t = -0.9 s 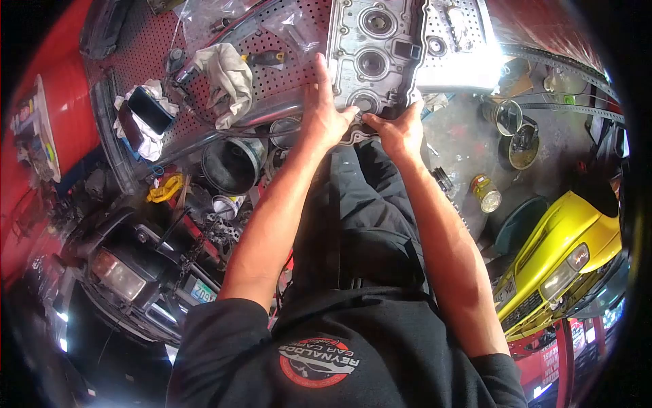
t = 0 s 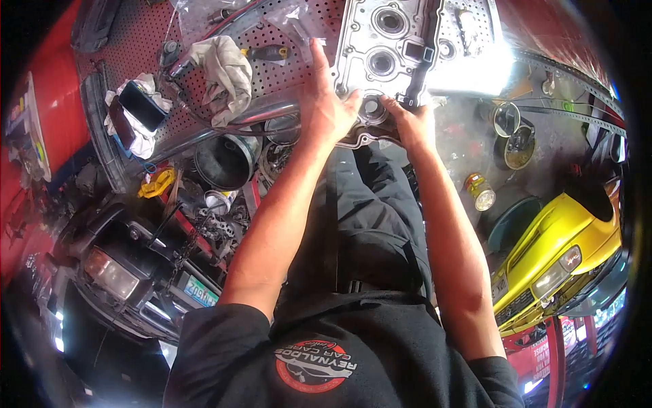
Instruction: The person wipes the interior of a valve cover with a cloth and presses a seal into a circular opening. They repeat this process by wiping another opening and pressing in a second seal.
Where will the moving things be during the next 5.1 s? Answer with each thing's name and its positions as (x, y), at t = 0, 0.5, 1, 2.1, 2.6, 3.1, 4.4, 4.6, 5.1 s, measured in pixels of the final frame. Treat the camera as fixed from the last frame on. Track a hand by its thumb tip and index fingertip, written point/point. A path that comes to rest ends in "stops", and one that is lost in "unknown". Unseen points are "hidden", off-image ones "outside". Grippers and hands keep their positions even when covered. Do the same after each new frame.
left hand: (360, 92)/(308, 42) (370, 97)/(328, 38) (372, 97)/(329, 39) (381, 106)/(399, 43) (355, 99)/(334, 40) (370, 101)/(358, 38) (369, 117)/(358, 53) (368, 118)/(358, 55) (354, 105)/(338, 53)
right hand: (380, 100)/(402, 87) (382, 101)/(404, 93) (378, 100)/(407, 91) (384, 115)/(404, 104) (385, 113)/(396, 106) (387, 109)/(397, 101) (379, 119)/(398, 97) (377, 118)/(398, 95) (378, 111)/(406, 95)

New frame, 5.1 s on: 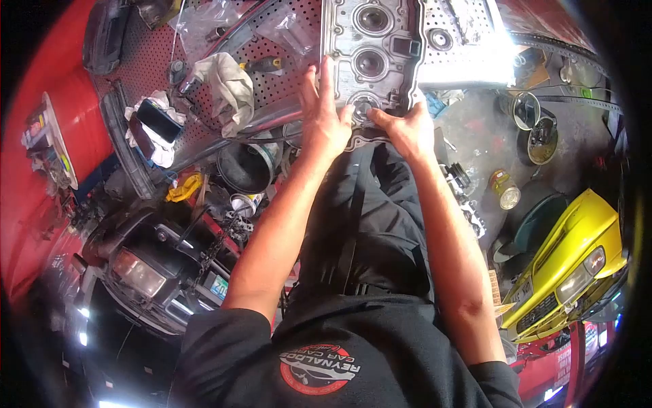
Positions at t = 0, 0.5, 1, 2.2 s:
silver metal valve cover: (372, 53) (372, 51) (372, 36) (373, 29)
beige wiping cloth: (226, 91) (226, 91) (226, 91) (201, 97)
left hand: (348, 108)/(321, 59) (350, 107)/(328, 54) (341, 106)/(302, 62) (152, 129)/(99, 123)
right hand: (374, 112)/(404, 92) (375, 102)/(395, 92) (370, 103)/(421, 87) (412, 54)/(419, 46)

